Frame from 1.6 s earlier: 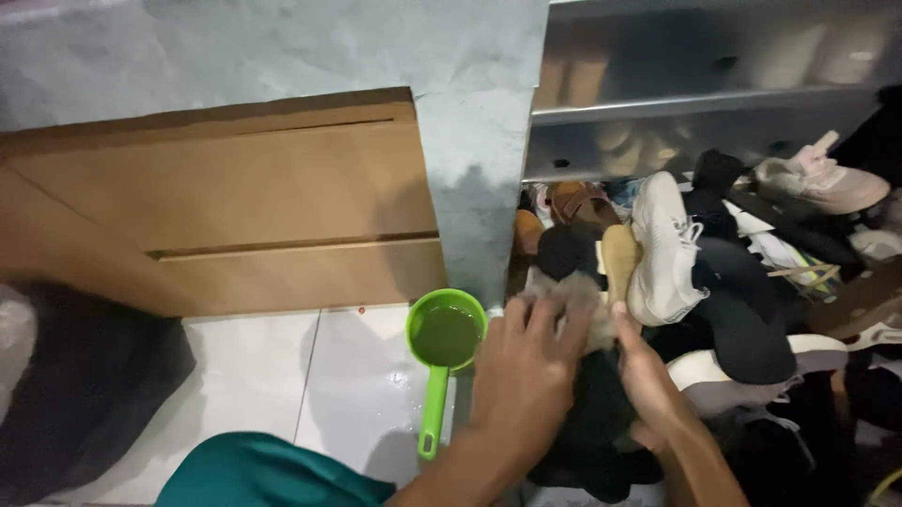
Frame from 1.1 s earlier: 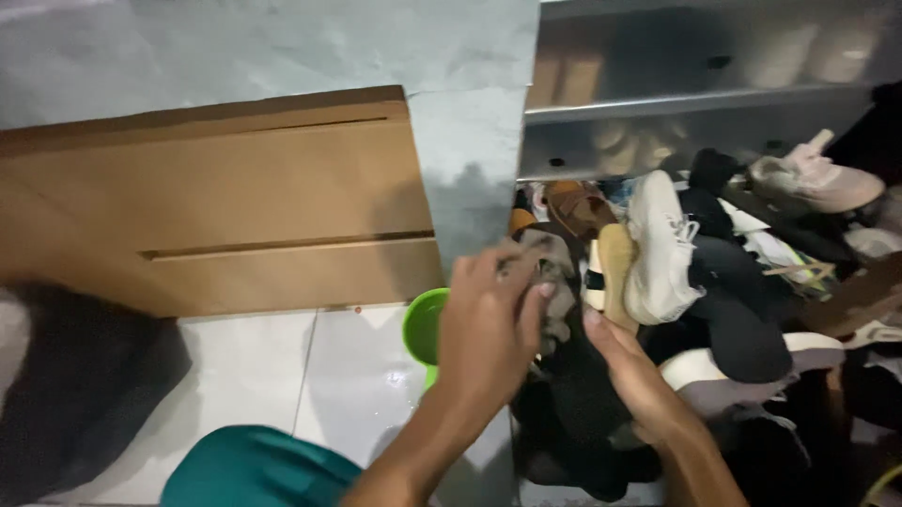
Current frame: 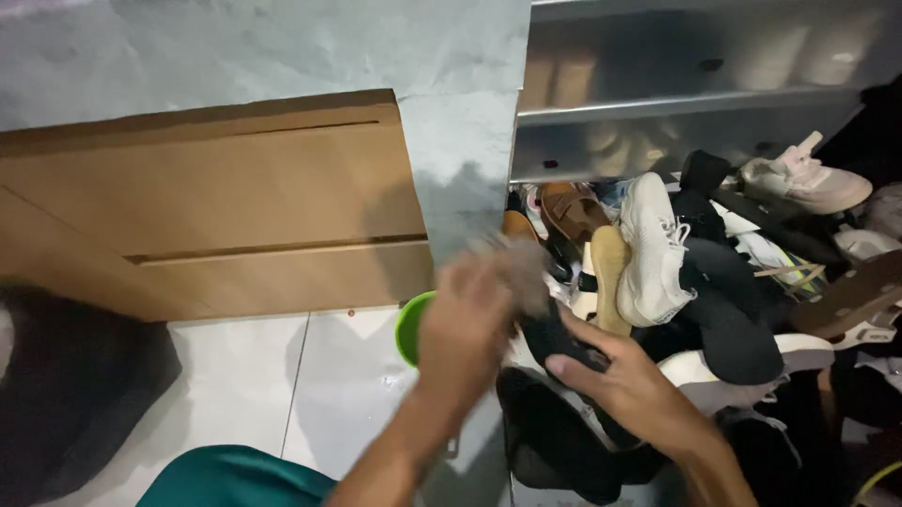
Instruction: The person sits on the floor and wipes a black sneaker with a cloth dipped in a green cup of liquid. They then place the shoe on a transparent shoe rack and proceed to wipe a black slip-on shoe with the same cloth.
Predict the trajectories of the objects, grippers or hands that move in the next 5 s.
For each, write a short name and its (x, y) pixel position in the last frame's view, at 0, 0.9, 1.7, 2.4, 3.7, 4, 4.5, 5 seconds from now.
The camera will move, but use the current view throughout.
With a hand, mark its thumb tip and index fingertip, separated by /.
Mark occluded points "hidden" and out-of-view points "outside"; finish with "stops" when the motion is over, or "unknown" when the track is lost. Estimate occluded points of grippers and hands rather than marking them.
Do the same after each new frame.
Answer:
gray-beige cloth: (513, 273) (506, 264) (559, 294) (604, 393) (516, 306) (476, 299) (454, 303) (539, 297)
black flip-flop: (567, 355) (556, 382) (577, 408) (613, 319) (585, 303) (550, 290) (589, 337) (584, 327)
left hand: (511, 299)/(509, 297) (497, 297)/(519, 275) (572, 330)/(565, 293) (591, 434)/(604, 377) (536, 327)/(532, 271) (503, 288)/(507, 255) (497, 309)/(496, 249) (566, 324)/(552, 274)
right hand: (555, 360)/(551, 308) (548, 358)/(526, 328) (578, 326)/(563, 314) (632, 304)/(615, 311) (597, 313)/(598, 306) (546, 374)/(645, 255) (590, 346)/(631, 288) (565, 383)/(592, 286)

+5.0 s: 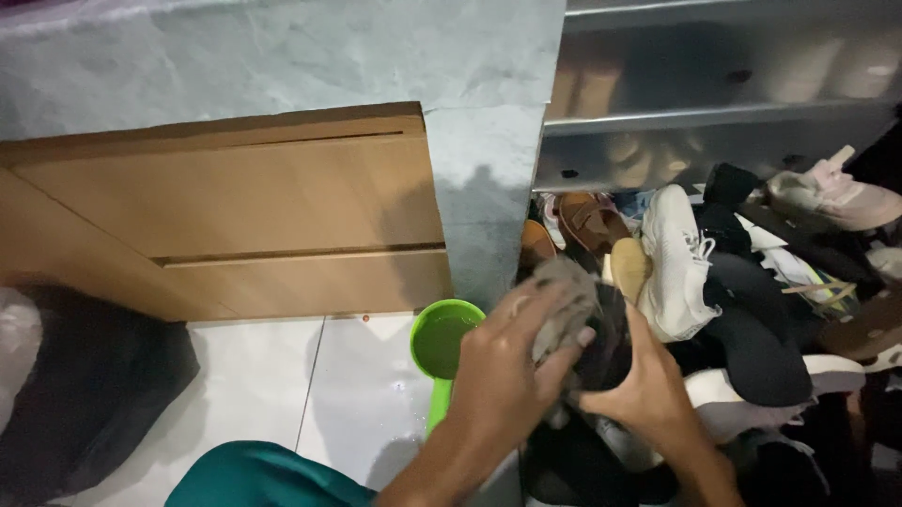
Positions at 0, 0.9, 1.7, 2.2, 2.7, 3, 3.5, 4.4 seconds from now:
gray-beige cloth: (558, 310) (543, 325) (608, 370) (603, 324) (666, 404) (579, 341) (657, 386) (592, 336)
black flip-flop: (600, 338) (598, 355) (623, 316) (639, 333) (677, 334) (689, 329) (696, 329) (638, 373)
left hand: (585, 338)/(571, 286) (550, 327)/(550, 284) (606, 419)/(616, 365) (600, 364)/(613, 311) (655, 466)/(710, 419) (572, 372)/(589, 323) (676, 412)/(685, 366) (595, 395)/(624, 379)
right hand: (579, 395)/(609, 297) (627, 342)/(608, 372) (644, 317)/(631, 318) (673, 299)/(650, 292) (708, 309)/(659, 299) (716, 316)/(668, 306) (712, 323)/(666, 311) (677, 353)/(648, 345)

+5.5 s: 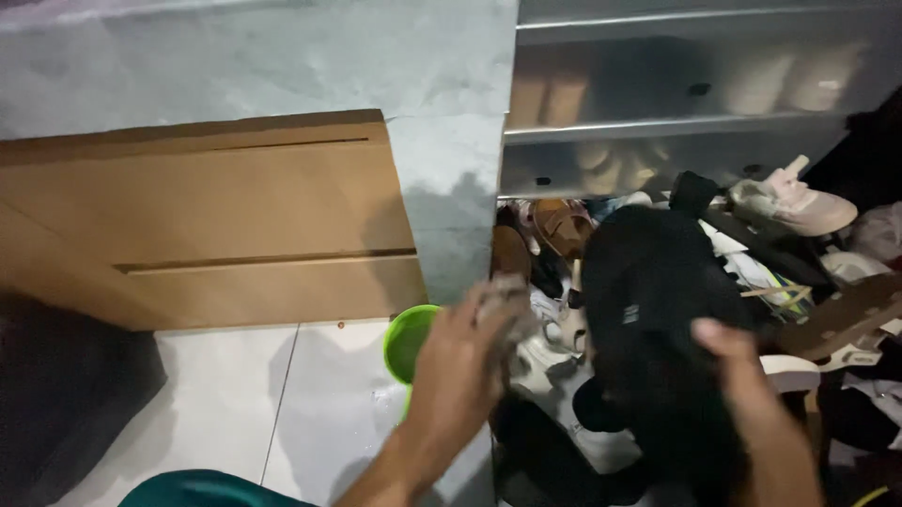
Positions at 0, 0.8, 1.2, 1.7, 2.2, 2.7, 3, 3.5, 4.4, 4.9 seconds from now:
gray-beige cloth: (507, 313) (525, 299) (557, 393) (430, 312) (440, 337) (418, 436) (408, 425) (408, 425) hidden hidden
black flip-flop: (660, 345) (589, 402) (590, 416) (611, 384) (612, 383) (591, 396) (594, 389) (609, 333) outside outside
left hand: (490, 364)/(528, 308) (530, 326)/(555, 297) (548, 377)/(582, 352) (428, 318)/(426, 276) (448, 336)/(418, 321) (402, 417)/(397, 383) (364, 400)/(362, 379) (546, 406)/(540, 358) (875, 86)/outside outside
right hand: (704, 329)/(686, 328) (599, 361)/(585, 370) (613, 369)/(582, 366) (632, 348)/(610, 337) (628, 336)/(618, 337) (607, 336)/(592, 340) (603, 337)/(593, 342) (660, 299)/(620, 289) outside outside

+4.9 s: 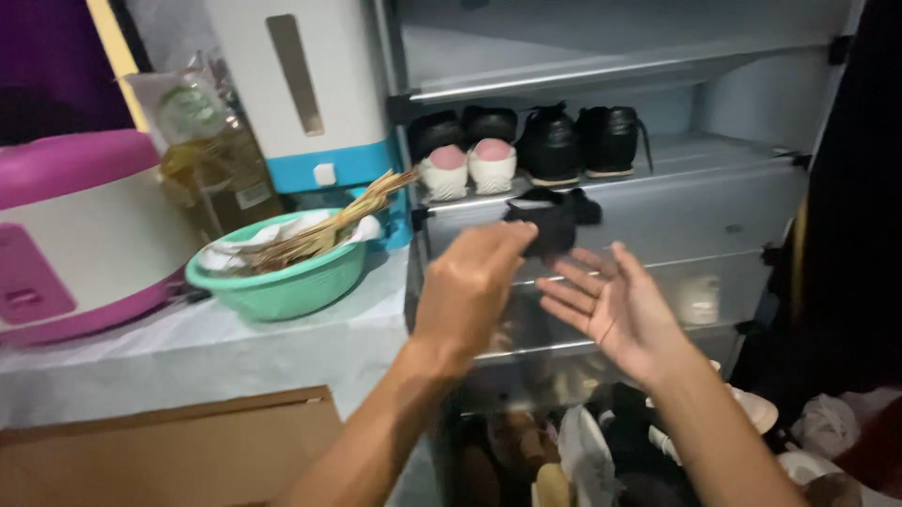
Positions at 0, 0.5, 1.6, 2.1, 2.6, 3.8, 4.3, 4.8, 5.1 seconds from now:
black flip-flop: (550, 223) (526, 136) (562, 122) (565, 123) (566, 129) hidden hidden hidden hidden
left hand: (522, 253)/(534, 230) (513, 177)/(526, 153) (558, 148)/(560, 151) (568, 132)/(573, 127) (564, 125)/(572, 110) (436, 428)/(442, 401) outside outside outside
right hand: (613, 243)/(573, 258) (625, 272)/(591, 271) (636, 42)/(638, 77) (637, 32)/(639, 74) (636, 33)/(640, 79) unknown

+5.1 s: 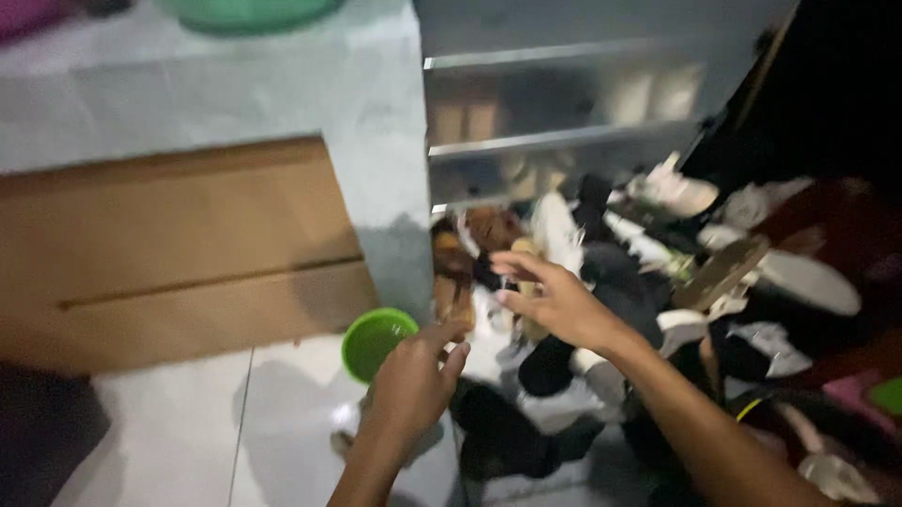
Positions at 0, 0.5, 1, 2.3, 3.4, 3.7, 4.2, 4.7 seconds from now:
gray-beige cloth: (352, 434) (352, 434) (352, 434) (397, 321) (503, 292) (537, 324) (456, 274) (510, 296)
black flip-flop: (623, 289) (623, 289) (623, 289) (485, 275) (540, 254) (570, 249) (524, 318) (520, 338)
left hand: (465, 352)/(472, 333) (492, 397)/(492, 370) (524, 392)/(530, 381) (355, 320)/(359, 313) (521, 335)/(507, 271) (539, 367)/(543, 312) (461, 278)/(440, 232) (516, 307)/(514, 279)
right hand: (500, 298)/(491, 262) (542, 371)/(545, 348) (631, 310)/(661, 278) (509, 295)/(499, 266) (567, 281)/(539, 259) (592, 258)/(560, 243) (548, 311)/(518, 289) (537, 304)/(503, 309)

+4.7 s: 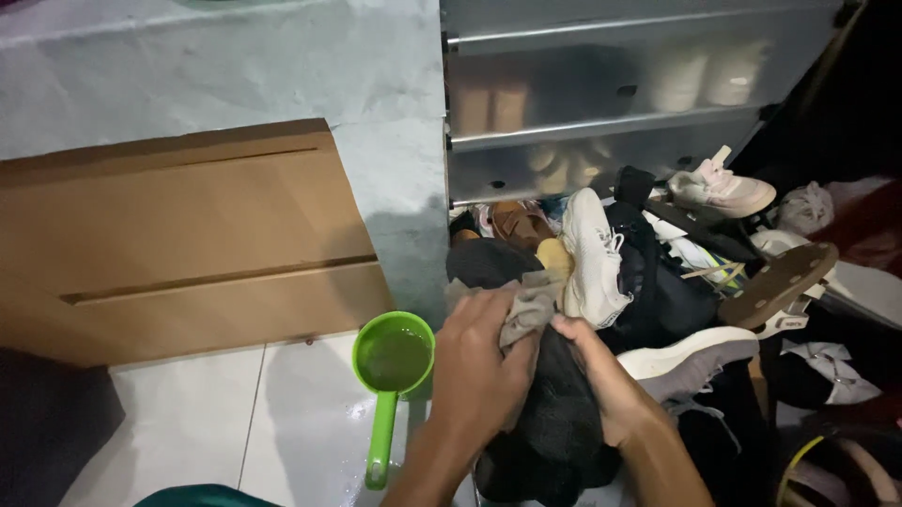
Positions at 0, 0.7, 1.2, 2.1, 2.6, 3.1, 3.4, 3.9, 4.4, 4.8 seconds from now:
gray-beige cloth: (524, 310) (488, 293) (522, 324) (484, 317) (468, 305) (496, 288) (431, 278) (502, 334) (482, 366) (501, 343)
black flip-flop: (536, 359) (528, 380) (536, 374) (533, 372) (552, 335) (542, 373) (560, 360) (575, 357) (548, 347) (542, 329)
left hand: (531, 325)/(528, 293) (489, 313)/(496, 295) (526, 332)/(507, 335) (493, 327)/(477, 332) (470, 322)/(471, 303) (483, 321)/(494, 291) (418, 311)/(428, 257) (483, 377)/(514, 328) (487, 337)/(494, 329) (516, 355)/(510, 308)
right hand: (555, 320)/(516, 323) (527, 331)/(528, 326) (547, 337)/(519, 346) (547, 357)/(532, 334) (565, 348)/(557, 307) (547, 373)/(532, 326) (574, 363)/(563, 322) (593, 364)/(576, 331) (536, 354)/(558, 282) (552, 329)/(562, 273)

